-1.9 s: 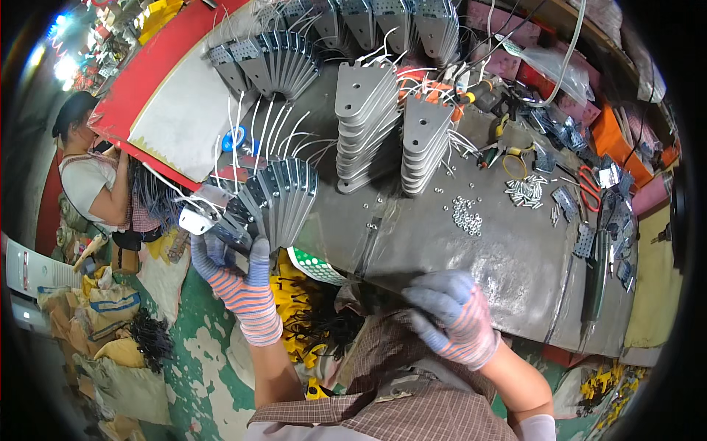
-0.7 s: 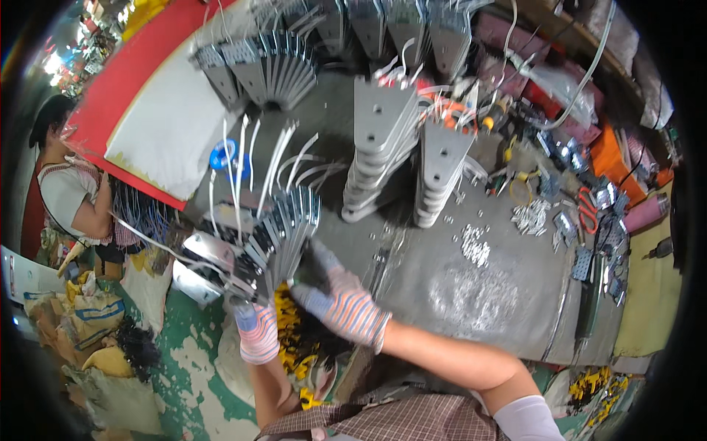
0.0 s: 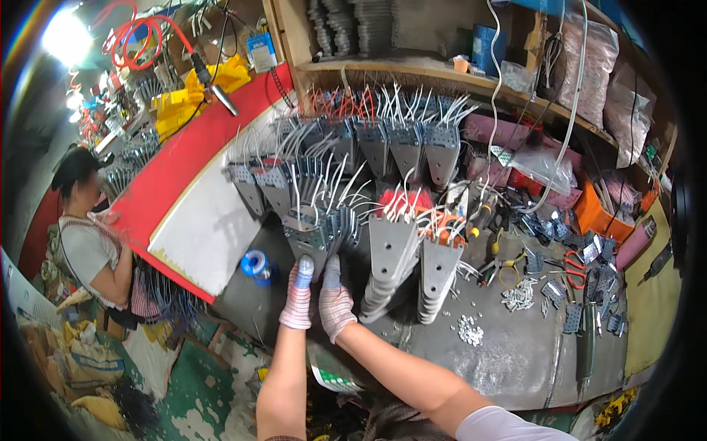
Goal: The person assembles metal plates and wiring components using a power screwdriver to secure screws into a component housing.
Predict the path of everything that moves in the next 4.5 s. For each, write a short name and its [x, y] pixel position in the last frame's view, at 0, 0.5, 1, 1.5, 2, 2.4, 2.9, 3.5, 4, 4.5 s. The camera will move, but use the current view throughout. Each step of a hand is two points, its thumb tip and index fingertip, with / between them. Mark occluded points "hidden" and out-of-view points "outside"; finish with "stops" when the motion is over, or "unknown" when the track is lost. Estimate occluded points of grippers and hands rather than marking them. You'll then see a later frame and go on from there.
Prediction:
fanned stack of assembled wired plates: [320, 235] [330, 189] [333, 193] [335, 197] [332, 182] stops
gray triangular plate with white wires: [440, 265] [440, 265] [440, 265] [440, 265] [440, 265] [422, 264] [508, 362] [522, 409] [489, 369] [489, 362]
bunch of perforated metal brackets: [541, 224] [541, 224] [541, 224] [541, 224] [541, 224] [541, 224] [541, 224] [541, 224] [534, 230] [545, 252]
left hand: [307, 261]/[313, 252] [311, 209]/[333, 218] [309, 224]/[323, 229] [302, 238]/[310, 234] [386, 326]/[365, 297] [418, 283]/[403, 274] [495, 394]/[485, 371] [498, 426]/[501, 395] [477, 379]/[483, 381] [474, 380]/[482, 383]
right hand: [334, 258]/[324, 264] [333, 217]/[345, 217] [329, 215]/[347, 213] [326, 228]/[339, 224] [449, 391]/[453, 372] [522, 375]/[523, 367] [520, 400]/[524, 374] [535, 384]/[524, 382] [534, 214]/[531, 200] [549, 258]/[546, 249]

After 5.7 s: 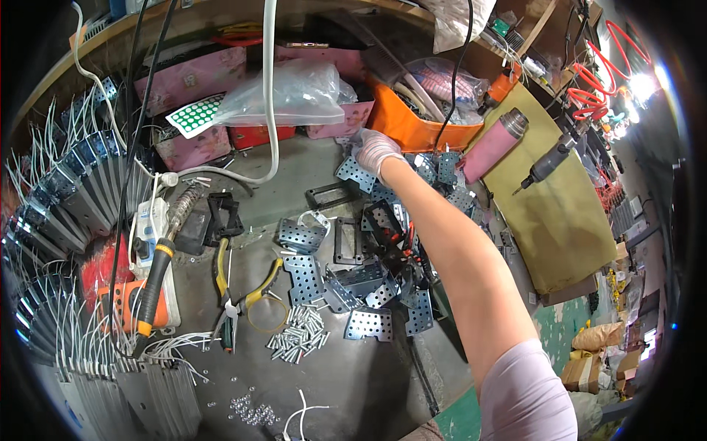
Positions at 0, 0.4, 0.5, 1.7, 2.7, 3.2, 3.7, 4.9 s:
perforated metal bracket: hidden hidden [395, 192] [345, 431] [329, 433] [281, 420] [284, 427] [272, 425]
left hand: outside outside outside/[307, 439] outside/[353, 429] outside/[344, 433] [276, 440]/[290, 419] outside/[291, 424] outside/[281, 424]
right hand: [353, 151]/[355, 141] [391, 200]/[381, 191] [419, 195]/[413, 187] [353, 419]/[361, 414] [335, 420]/[342, 414] [335, 341]/[332, 326] [339, 380]/[341, 363] [339, 413]/[328, 401]

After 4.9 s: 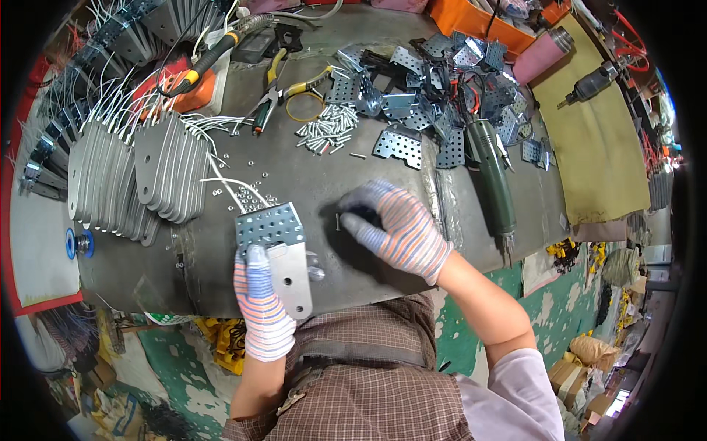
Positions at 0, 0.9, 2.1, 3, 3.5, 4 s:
gray triangular plate with white wires: [287, 273] [294, 267] [301, 270] [336, 250] [471, 236] [489, 254]
perforated metal bracket: [271, 226] [300, 243] [290, 219] [332, 212] [470, 202] [495, 218]
small silver screw: [337, 222] [323, 246] hidden hidden hidden hidden
left hand: [256, 246]/[281, 234] [296, 266]/[285, 248] [274, 243]/[294, 229] [319, 245]/[337, 226] [464, 251]/[453, 218] [318, 100]/[307, 86]
right hand: [347, 224]/[341, 209] [335, 254]/[346, 243] [359, 167]/[371, 149] [338, 291]/[354, 234] [462, 260]/[483, 211] [478, 277]/[508, 235]

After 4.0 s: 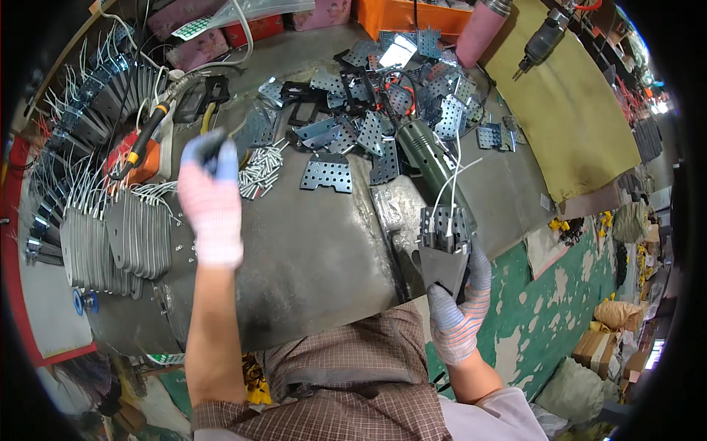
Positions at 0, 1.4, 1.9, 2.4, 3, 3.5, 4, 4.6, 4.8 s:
gray triangular plate with white wires: [444, 265] [324, 298] [316, 307] [314, 314] [311, 314] [327, 308] [316, 313] stops
perforated metal bracket: [444, 224] [307, 268] [306, 276] [306, 282] [304, 283] [327, 277] [313, 279] [306, 279] [302, 280]
green electric screwdriver: [435, 174] [435, 174] [433, 161] [424, 264] [418, 265] [421, 262] [420, 264] [417, 270] [414, 271]
left hand: [236, 151]/[226, 139] [305, 296]/[288, 282] [308, 304]/[294, 293] [306, 308]/[293, 299] [303, 310]/[293, 297] [229, 275]/[227, 262] [289, 311]/[285, 299] [299, 312]/[292, 300] [298, 312]/[289, 302]
right hand: [434, 291]/[465, 239] [330, 325]/[329, 274] [434, 189]/[456, 149] [465, 234]/[434, 214] [452, 242]/[436, 220] [461, 239]/[435, 210] [461, 243]/[442, 210] [461, 250]/[448, 222] [459, 251]/[446, 221]

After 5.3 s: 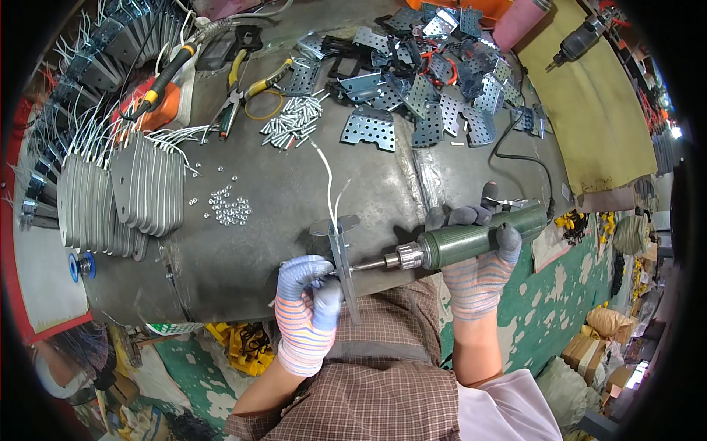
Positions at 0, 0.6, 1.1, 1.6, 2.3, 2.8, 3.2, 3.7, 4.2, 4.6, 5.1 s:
gray triangular plate with white wires: [346, 280] [337, 281] [345, 266] [349, 236] stops
perforated metal bracket: [340, 243] [322, 249] [350, 302] [361, 282] [358, 282] [353, 279] [350, 281] [353, 281] stops
left hand: [344, 282]/[321, 267] [340, 297]/[310, 266] [322, 317]/[332, 299] [245, 224]/[241, 210] [248, 225]/[247, 217] [333, 273]/[327, 261] [334, 273]/[327, 264] [332, 267]/[332, 259] [341, 273]/[333, 260] [322, 276]/[322, 263] [330, 267]/[334, 256]
right hand: [512, 231]/[494, 188] [487, 221]/[480, 185] [527, 231]/[498, 184] [506, 223]/[483, 187] [507, 221]/[484, 183] [506, 224]/[487, 188] [511, 229]/[496, 196] [507, 225]/[489, 188] [506, 222]/[480, 184] [506, 218]/[481, 180] [501, 216]/[485, 188]

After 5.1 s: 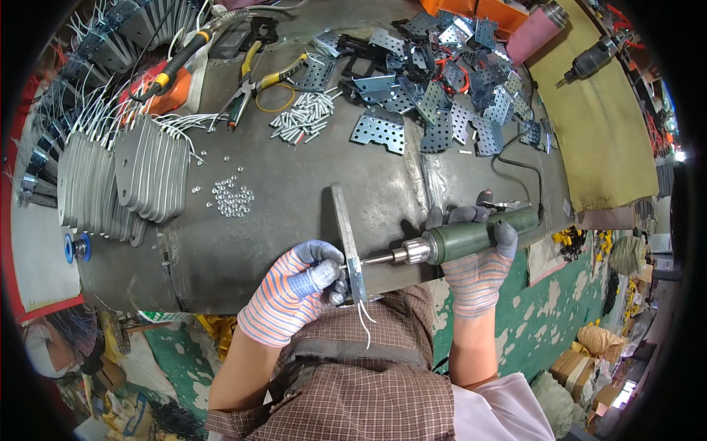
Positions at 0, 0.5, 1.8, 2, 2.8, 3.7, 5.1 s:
gray triangular plate with white wires: [347, 237] [348, 237] [346, 237] [344, 237] [346, 240] [366, 264] [62, 175]
perforated metal bracket: [357, 281] [357, 280] [354, 282] [353, 282] [354, 285] [383, 259] [52, 165]
green electric screwdriver: [466, 239] [466, 242] [469, 242] [466, 242] [469, 245] [529, 182] [477, 159]
left hand: [330, 266]/[335, 255] [333, 265]/[339, 255] [336, 276]/[329, 263] [336, 277]/[332, 262] [338, 279]/[328, 265] [329, 261]/[339, 243] [79, 171]/[59, 183]
right hand: [505, 226]/[490, 197] [508, 230]/[488, 196] [510, 230]/[493, 191] [510, 229]/[489, 192] [512, 231]/[493, 195] [530, 184]/[524, 163] [398, 250]/[395, 236]

